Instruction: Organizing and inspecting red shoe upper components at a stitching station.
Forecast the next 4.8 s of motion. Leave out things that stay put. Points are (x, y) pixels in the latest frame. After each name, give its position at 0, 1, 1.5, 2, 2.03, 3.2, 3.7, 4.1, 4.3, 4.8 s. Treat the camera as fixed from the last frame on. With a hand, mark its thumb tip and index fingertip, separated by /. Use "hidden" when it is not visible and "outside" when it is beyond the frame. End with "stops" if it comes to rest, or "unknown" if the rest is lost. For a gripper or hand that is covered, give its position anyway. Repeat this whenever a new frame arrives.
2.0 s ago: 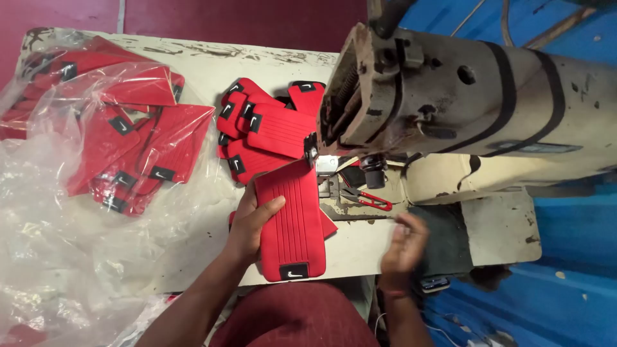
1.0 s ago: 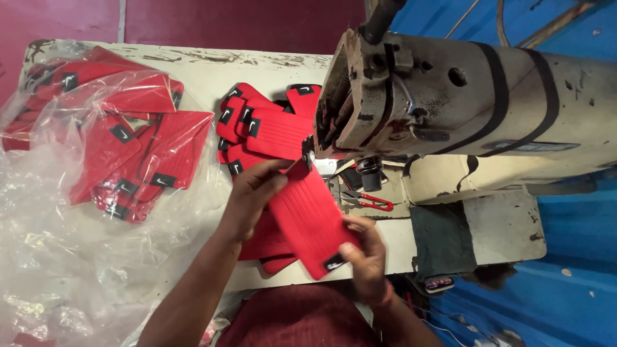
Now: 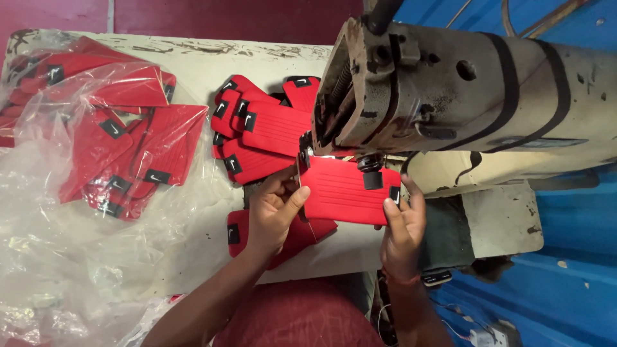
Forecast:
red ribbed shoe upper with black logo tab: (349, 192) (341, 170) (337, 164) (335, 162) (335, 163) (284, 142) (263, 182) (263, 179) (261, 169) (261, 147)
left hand: (305, 192)/(303, 168) (294, 157)/(295, 138) (299, 138)/(308, 141) (299, 137)/(295, 146) (297, 138)/(296, 141) (254, 148)/(279, 144) (278, 199)/(281, 187) (279, 194)/(278, 182) (278, 183)/(277, 169) (274, 156)/(279, 156)
right hand: (390, 202)/(403, 174) (385, 167)/(391, 149) (382, 159)/(386, 146) (383, 159)/(386, 151) (383, 160)/(384, 151) (321, 231)/(321, 220) stops

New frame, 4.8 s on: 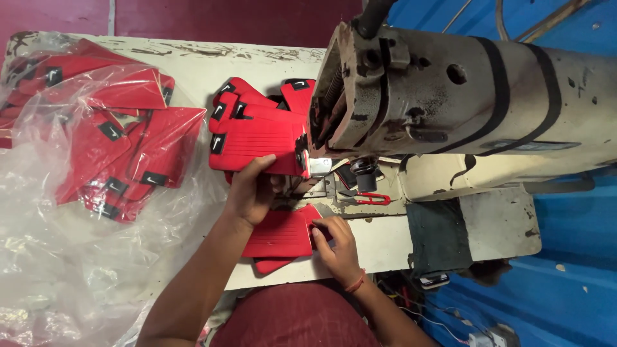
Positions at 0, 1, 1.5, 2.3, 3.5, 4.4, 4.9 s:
red ribbed shoe upper with black logo tab: (258, 147) (254, 153) (243, 158) (344, 201) (346, 171) (279, 137) (277, 133)
left hand: (271, 157)/(276, 157) (222, 156)/(234, 145) (217, 172)/(199, 133) (305, 198)/(304, 196) (295, 165)/(285, 161) (290, 172)/(291, 162) (286, 164)/(289, 161)
right hand: (315, 230)/(315, 223) (317, 229)/(316, 222) (319, 232)/(319, 225) (373, 228)/(394, 199) (384, 177)/(399, 150) (340, 210)/(345, 191) (319, 222)/(320, 206)

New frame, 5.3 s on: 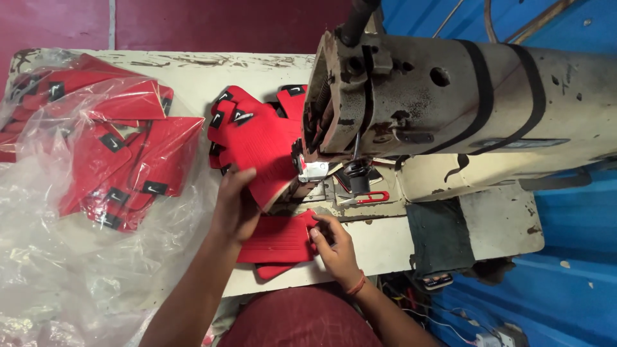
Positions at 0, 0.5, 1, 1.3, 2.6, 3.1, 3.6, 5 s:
red ribbed shoe upper with black logo tab: (262, 156) (255, 184) (257, 189) (260, 186) (253, 161) (257, 163) (237, 129) (237, 129)
red ribbed shoe upper with black logo tab: (274, 240) (274, 240) (274, 240) (274, 240) (274, 240) (274, 240) (274, 240) (241, 165)
left hand: (251, 168)/(259, 149) (271, 206)/(271, 193) (274, 209)/(276, 195) (280, 204)/(278, 189) (281, 167)/(284, 162) (287, 170)/(290, 168) (249, 164)/(255, 178) (265, 176)/(273, 173)
right hand: (313, 232)/(313, 220) (309, 232)/(308, 221) (306, 233)/(310, 226) (338, 230)/(341, 217) (564, 197)/(571, 181) unknown

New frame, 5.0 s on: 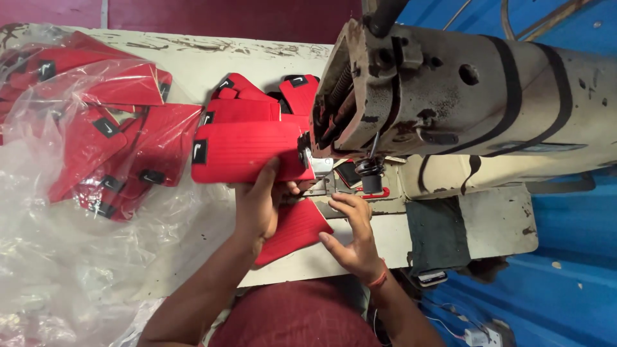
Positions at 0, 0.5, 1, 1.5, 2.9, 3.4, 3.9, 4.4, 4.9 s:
red ribbed shoe upper with black logo tab: (251, 152) (252, 145) (255, 138) (259, 135) (244, 108) (219, 122) (207, 110) (238, 135) (208, 111)
red-handled thread snips: (368, 194) (368, 194) (364, 202) (386, 155) (380, 173) (374, 201) (371, 201) (370, 199) (372, 196)
left hand: (272, 164)/(280, 161) (274, 153)/(278, 153) (278, 160)/(279, 148) (300, 160)/(306, 136) (280, 105)/(278, 95) (262, 96)/(258, 74) (271, 109)/(260, 96) (276, 164)/(280, 129) (240, 121)/(238, 96)
right hand: (320, 237)/(330, 204) (356, 208)/(371, 186) (372, 207)/(376, 203) (376, 153)/(375, 145) (366, 177)/(370, 159) (363, 210)/(369, 192) (361, 211)/(367, 193) (363, 208)/(369, 190) (365, 204)/(372, 188)

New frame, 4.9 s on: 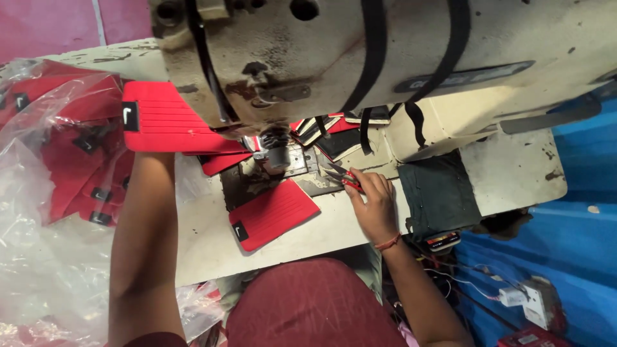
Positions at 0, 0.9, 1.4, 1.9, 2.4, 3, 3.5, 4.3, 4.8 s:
red ribbed shoe upper with black logo tab: (174, 120) (184, 122) (169, 126) (211, 141) (219, 135) (232, 140) (232, 140) (233, 147) (225, 136)
red-handled thread snips: (348, 179) (345, 178) (347, 178) (346, 181) (345, 183) (322, 196) stops
left hand: (208, 124)/(202, 99) (199, 121)/(192, 104) (200, 90)/(191, 76) (255, 153)/(244, 144) (256, 134)/(250, 107) (245, 178)/(231, 153) (235, 187)/(234, 168) (189, 163)/(215, 158) (195, 151)/(204, 149)
right hand: (347, 189)/(352, 170) (346, 188)/(351, 169) (347, 188)/(352, 170) (345, 189)/(350, 171) (346, 191)/(351, 173) (322, 172)/(340, 151) (273, 158)/(301, 160) (297, 208)/(302, 193) (303, 230)/(304, 222)

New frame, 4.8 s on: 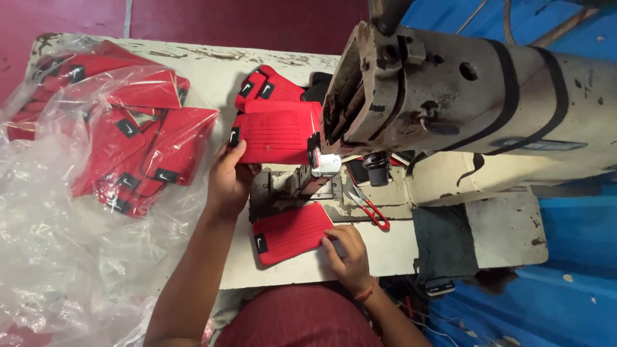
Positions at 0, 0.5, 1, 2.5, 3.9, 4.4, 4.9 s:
red ribbed shoe upper with black logo tab: (274, 138) (272, 144) (295, 216) (316, 218) (352, 192) (352, 179) (346, 169)
left hand: (245, 146)/(252, 146) (240, 157)/(244, 143) (244, 264)/(255, 241) (292, 178)/(301, 165) (306, 192)/(307, 173) (306, 176)/(304, 159) (303, 151)/(301, 132)
right hand: (325, 240)/(328, 232) (326, 240)/(328, 234) (312, 255)/(314, 220) (337, 244)/(338, 218) (389, 204)/(405, 176) (389, 185)/(407, 159) (386, 167)/(391, 159)

